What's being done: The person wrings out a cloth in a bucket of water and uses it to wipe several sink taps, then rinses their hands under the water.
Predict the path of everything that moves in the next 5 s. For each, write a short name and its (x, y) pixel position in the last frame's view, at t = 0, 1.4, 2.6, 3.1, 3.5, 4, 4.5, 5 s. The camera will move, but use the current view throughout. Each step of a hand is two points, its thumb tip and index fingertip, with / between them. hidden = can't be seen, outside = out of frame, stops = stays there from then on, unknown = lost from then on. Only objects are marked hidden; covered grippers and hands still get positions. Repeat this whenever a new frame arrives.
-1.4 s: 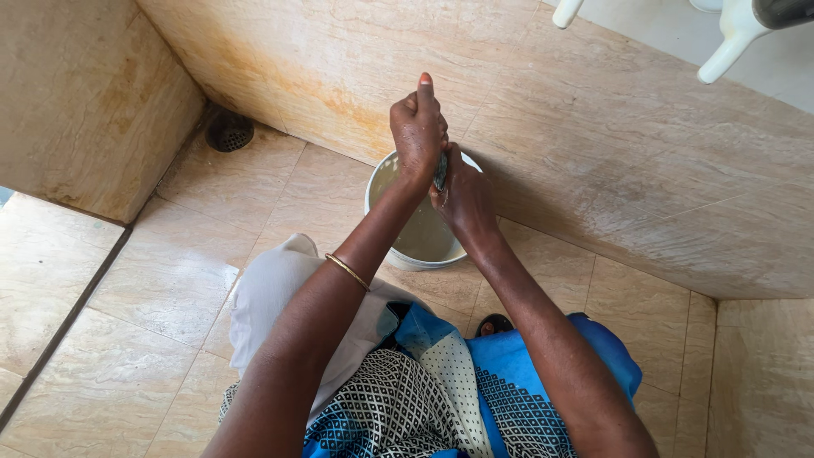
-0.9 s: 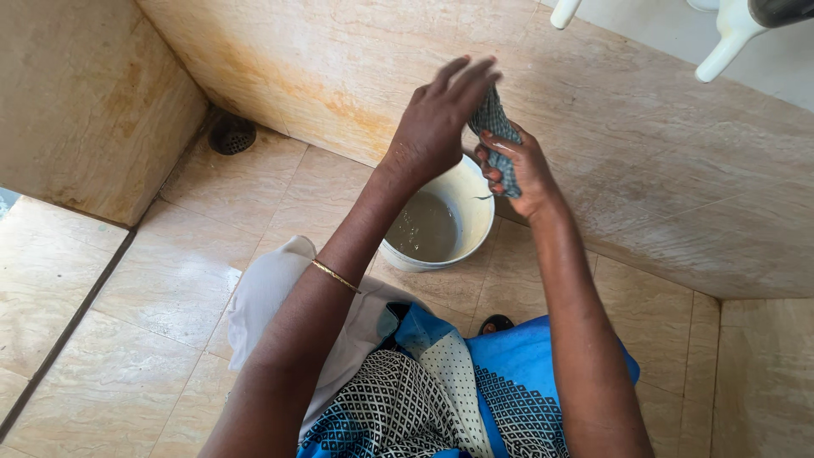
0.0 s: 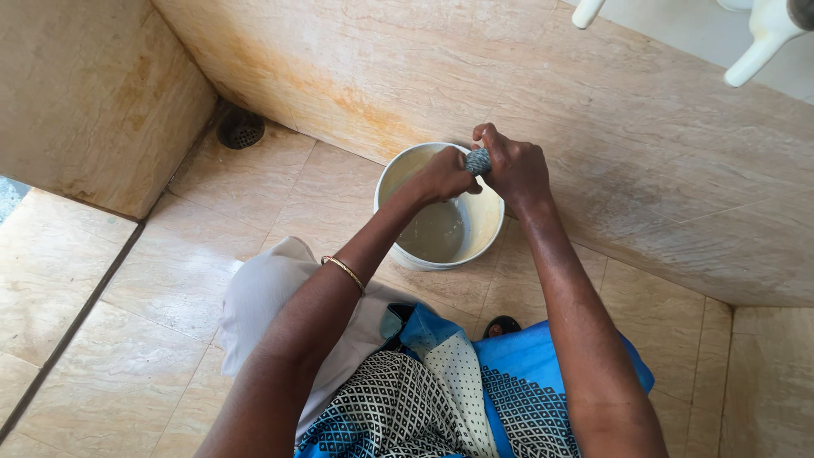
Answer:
green checkered cloth: (477, 162) (447, 162) (434, 128) (433, 145) (496, 133) (476, 168) (462, 175) (463, 180)
left hand: (477, 187)/(464, 187) (406, 67)/(522, 39) (442, 106)/(440, 107) (428, 101)/(418, 108) (458, 117)/(494, 73) (452, 166)/(452, 164) (450, 191)/(443, 187) (465, 204)/(452, 207)
right hand: (476, 144)/(481, 138) (473, 168)/(427, 206) (430, 174)/(455, 153) (426, 185)/(447, 130) (497, 123)/(483, 116) (475, 187)/(476, 149) (470, 164)/(469, 142) (472, 162)/(466, 146)

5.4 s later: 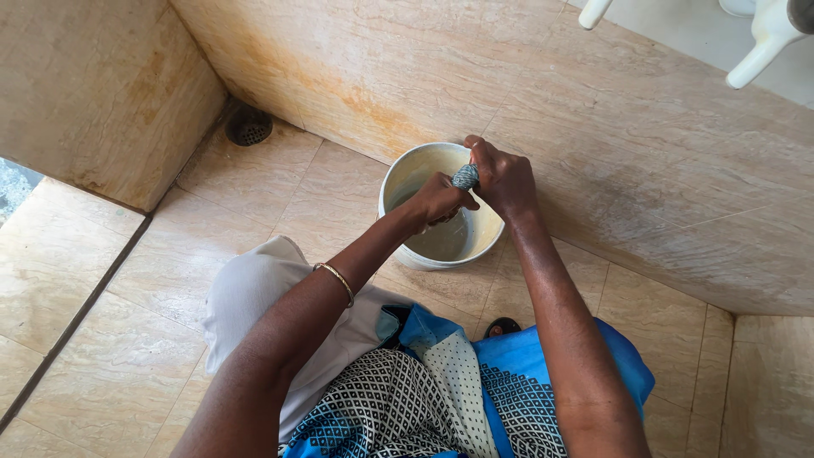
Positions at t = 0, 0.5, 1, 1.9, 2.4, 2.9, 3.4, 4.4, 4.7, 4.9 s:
green checkered cloth: (466, 177) (469, 176) (476, 174) (490, 108) (503, 116) (611, 111) (630, 129) (572, 68) (541, 9) (562, 18)
left hand: (474, 206)/(461, 209) (481, 207)/(459, 205) (490, 206)/(461, 205) (492, 112)/(479, 77) (488, 122)/(503, 30) (514, 117)/(541, 109) (551, 121)/(551, 120) outside outside outside
right hand: (473, 156)/(471, 144) (471, 152)/(474, 141) (477, 144)/(485, 134) (495, 128)/(504, 116) (524, 120)/(517, 125) (716, 116)/(664, 77) (711, 139)/(676, 129) (652, 150)/(661, 114) (686, 132)/(682, 107) (752, 101)/(716, 84)

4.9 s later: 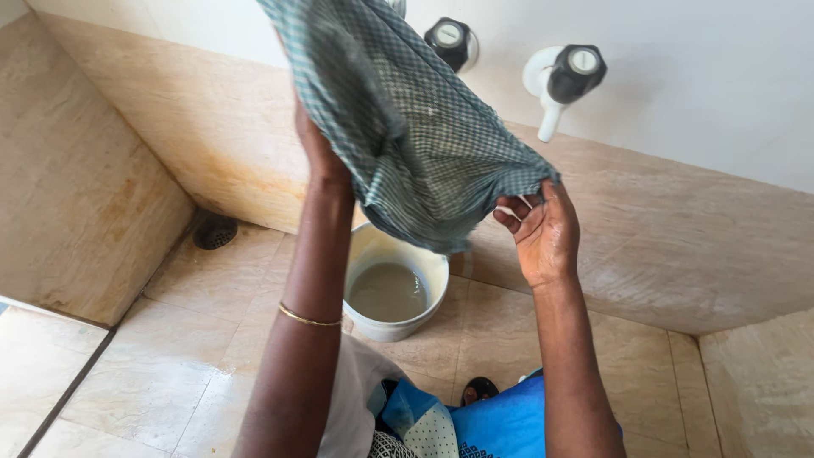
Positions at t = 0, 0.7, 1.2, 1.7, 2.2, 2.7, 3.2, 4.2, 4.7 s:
green checkered cloth: (407, 134) (474, 55) (435, 95) (455, 73) (458, 53) (439, 83) (443, 100) (444, 111) (446, 111)
left hand: (305, 80)/(316, 57) (461, 60)/(451, 14) (430, 100)/(427, 70) (444, 68)/(439, 34) (453, 69)/(447, 25) (440, 99)/(416, 57) (439, 111)/(421, 77) (423, 89)/(432, 76) (423, 82)/(434, 84)
right hand: (550, 177)/(530, 166) (482, 99)/(500, 60) (453, 125)/(473, 82) (494, 105)/(493, 72) (475, 111)/(486, 63) (465, 136)/(477, 86) (452, 148)/(468, 104) (484, 125)/(488, 103) (474, 133)/(485, 106)

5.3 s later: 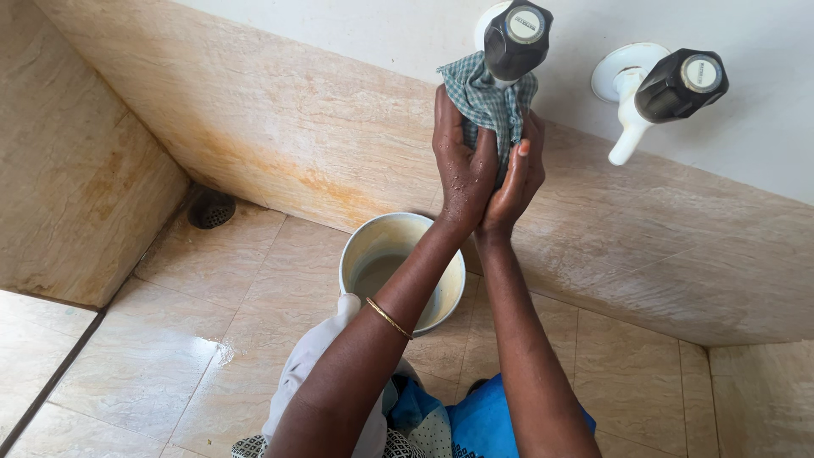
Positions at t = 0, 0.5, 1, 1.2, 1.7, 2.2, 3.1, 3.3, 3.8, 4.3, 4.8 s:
green checkered cloth: (490, 102) (482, 116) (489, 120) (503, 113) (492, 128) (488, 127) (511, 165) (534, 174) (631, 107) (625, 113) (631, 119)
left hand: (488, 121)/(479, 89) (475, 102)/(472, 68) (480, 127)/(463, 70) (478, 137)/(459, 94) (467, 112)/(491, 107) (468, 112)/(491, 110) (459, 151)/(488, 143) (472, 143)/(507, 135) (615, 152)/(612, 80) (615, 112)/(620, 76) (613, 112)/(628, 80)
right hand: (530, 142)/(512, 105) (537, 142)/(532, 113) (529, 151)/(538, 127) (543, 146)/(537, 110) (520, 134)/(520, 98) (514, 130)/(511, 105) (573, 162)/(563, 142) (612, 197)/(608, 169) (644, 137)/(698, 79) (671, 132)/(679, 105) (630, 139)/(686, 110)

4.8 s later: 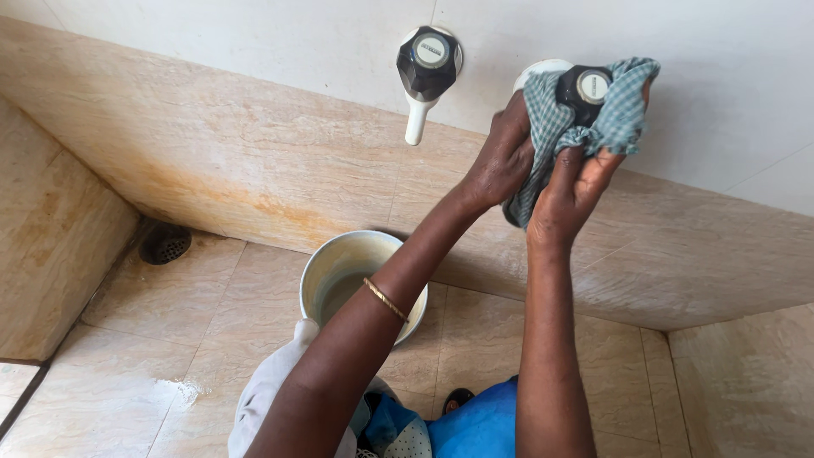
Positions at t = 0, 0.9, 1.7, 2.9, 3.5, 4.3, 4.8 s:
green checkered cloth: (572, 127) (574, 121) (567, 121) (539, 157) (544, 162) (534, 160) (562, 158)
left hand: (555, 122)/(567, 91) (567, 112)/(573, 67) (563, 109)/(567, 84) (521, 184)/(532, 174) (513, 191)/(529, 175) (491, 173)/(502, 145) (562, 210)/(566, 185)
right hand: (573, 146)/(620, 117) (594, 132)/(621, 99) (596, 132)/(616, 105) (543, 156)/(594, 129) (558, 137)/(588, 96) (588, 140)/(604, 105) (593, 149)/(605, 132)

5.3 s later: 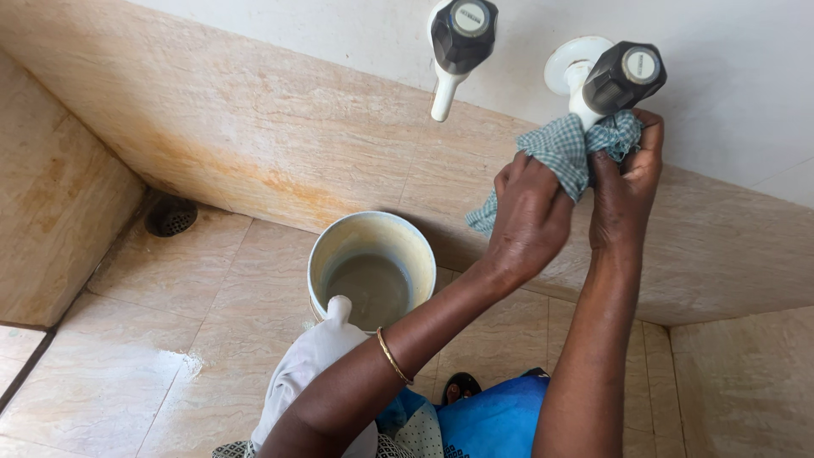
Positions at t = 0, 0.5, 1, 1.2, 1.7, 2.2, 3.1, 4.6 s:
green checkered cloth: (570, 150) (573, 147) (572, 141) (566, 153) (557, 148) (555, 155) (569, 170) (551, 150)
left hand: (566, 192)/(572, 184) (564, 185)/(566, 167) (565, 181)/(569, 156) (545, 188)/(565, 153) (532, 181)/(544, 150) (529, 185)/(542, 154) (533, 189)/(542, 155) (524, 180)/(530, 139)
right hand: (588, 143)/(617, 112) (588, 144)/(612, 111) (583, 127)/(609, 107) (569, 161)/(610, 113) (568, 129)/(607, 100) (562, 157)/(602, 116) (637, 134)/(611, 115) (616, 120)/(581, 124)

